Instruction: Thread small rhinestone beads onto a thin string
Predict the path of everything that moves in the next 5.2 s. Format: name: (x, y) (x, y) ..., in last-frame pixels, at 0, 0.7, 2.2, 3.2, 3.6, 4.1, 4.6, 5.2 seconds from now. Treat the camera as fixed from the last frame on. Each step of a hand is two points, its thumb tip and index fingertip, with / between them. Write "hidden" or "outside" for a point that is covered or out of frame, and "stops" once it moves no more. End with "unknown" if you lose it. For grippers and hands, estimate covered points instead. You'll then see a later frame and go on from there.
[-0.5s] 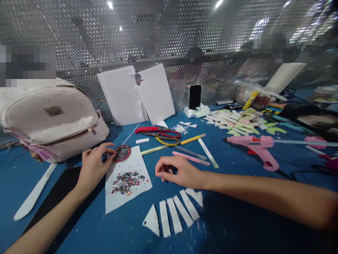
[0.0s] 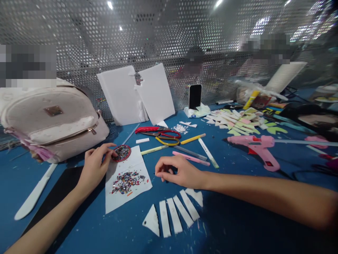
thin black string: hidden hidden hidden hidden hidden (155, 176) (161, 174) (162, 173)
small rhinestone bead: hidden hidden hidden hidden hidden (127, 154) (146, 179) (149, 183)
right hand: (157, 176)/(157, 176) (157, 176)/(157, 176) (157, 176)/(157, 177) (157, 177)/(156, 177) (157, 176)/(157, 177) (157, 176)/(157, 176) (161, 168)/(161, 170) (162, 166)/(162, 168)

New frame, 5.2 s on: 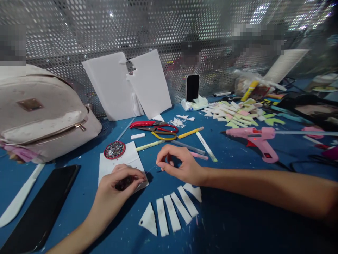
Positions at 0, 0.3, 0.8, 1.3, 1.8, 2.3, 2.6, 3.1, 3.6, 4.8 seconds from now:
left hand: (142, 178)/(144, 180) (142, 178)/(141, 181) (143, 180)/(139, 182) (143, 180)/(139, 181) (143, 179)/(139, 181) (140, 177)/(139, 172) (139, 176)/(137, 169) (141, 177)/(143, 178) stops
right hand: (158, 163)/(158, 165) (158, 164)/(158, 166) (158, 165)/(159, 167) (159, 165)/(159, 166) (159, 165)/(159, 166) (159, 160)/(160, 163) (159, 159)/(160, 161) (159, 159)/(159, 162) (153, 183)/(150, 178) (156, 174)/(157, 176)

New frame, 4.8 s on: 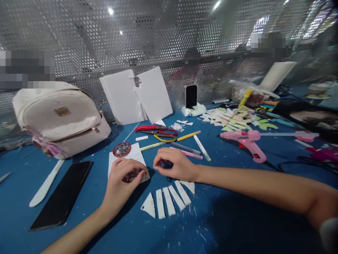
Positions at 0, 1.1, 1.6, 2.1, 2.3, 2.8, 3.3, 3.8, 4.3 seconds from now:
small rhinestone bead: (146, 170) (146, 172) (148, 172) (150, 175) (150, 177) hidden hidden hidden hidden
left hand: (144, 169)/(145, 172) (144, 171)/(145, 174) (144, 172)/(148, 174) (147, 174)/(150, 176) (148, 175)/(147, 169) (153, 182)/(149, 178) (150, 183)/(155, 189) (111, 153)/(114, 152) (115, 154)/(115, 155)
right hand: (156, 167)/(156, 169) (156, 167)/(156, 169) (156, 168)/(156, 170) (154, 176)/(153, 176) (154, 179)/(151, 176) (155, 179)/(153, 180) (155, 160)/(156, 161) stops

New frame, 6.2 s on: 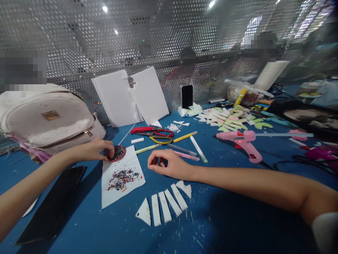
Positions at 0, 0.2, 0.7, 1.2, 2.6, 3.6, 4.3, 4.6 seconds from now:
small rhinestone bead: hidden hidden hidden hidden hidden hidden (119, 151) (134, 163)
left hand: (109, 159)/(110, 160) (110, 159)/(111, 161) (108, 158)/(110, 159) (108, 159)/(110, 161) (108, 156)/(111, 158) (111, 158)/(111, 159) (115, 152)/(117, 151) (131, 162)/(131, 164)

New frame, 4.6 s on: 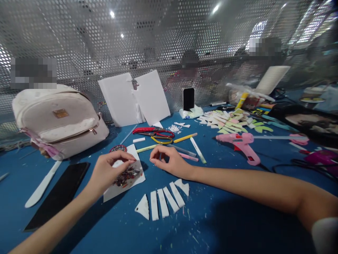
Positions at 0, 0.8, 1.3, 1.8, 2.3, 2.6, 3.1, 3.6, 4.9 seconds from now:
thin black string: hidden (159, 167) (159, 166) (159, 166) (159, 166) (159, 166) (159, 166) (159, 165) (150, 172)
small rhinestone bead: (135, 160) (143, 175) (142, 176) (142, 175) (140, 175) (140, 174) (140, 174) (136, 172) (142, 169)
left hand: (132, 160)/(132, 161) (142, 175)/(141, 176) (142, 174)/(141, 176) (141, 174)/(141, 175) (140, 173)/(135, 175) (139, 173)/(134, 175) (139, 172)/(134, 175) (135, 169)/(134, 171) (138, 169)/(142, 170)
right hand: (151, 160)/(152, 162) (153, 157)/(155, 158) (153, 154)/(155, 156) (153, 155)/(154, 156) (153, 154)/(155, 156) (153, 153)/(155, 155) (154, 152)/(155, 154) (153, 153)/(155, 155) (149, 167)/(150, 169)

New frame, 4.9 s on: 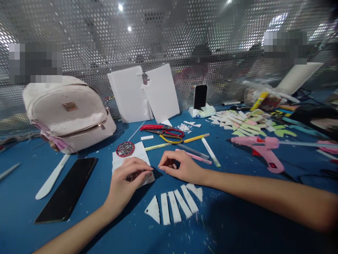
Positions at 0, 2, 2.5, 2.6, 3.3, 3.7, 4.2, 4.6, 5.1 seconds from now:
thin black string: (161, 173) (161, 186) (161, 185) (161, 186) (155, 178) (165, 172) (168, 170) stops
left hand: (149, 169)/(153, 171) (143, 171)/(149, 173) (143, 173)/(150, 175) (143, 173)/(150, 175) (143, 169)/(149, 171) (135, 158)/(140, 155) (132, 158)/(134, 161) (131, 164)/(135, 167) (132, 167)/(137, 169)

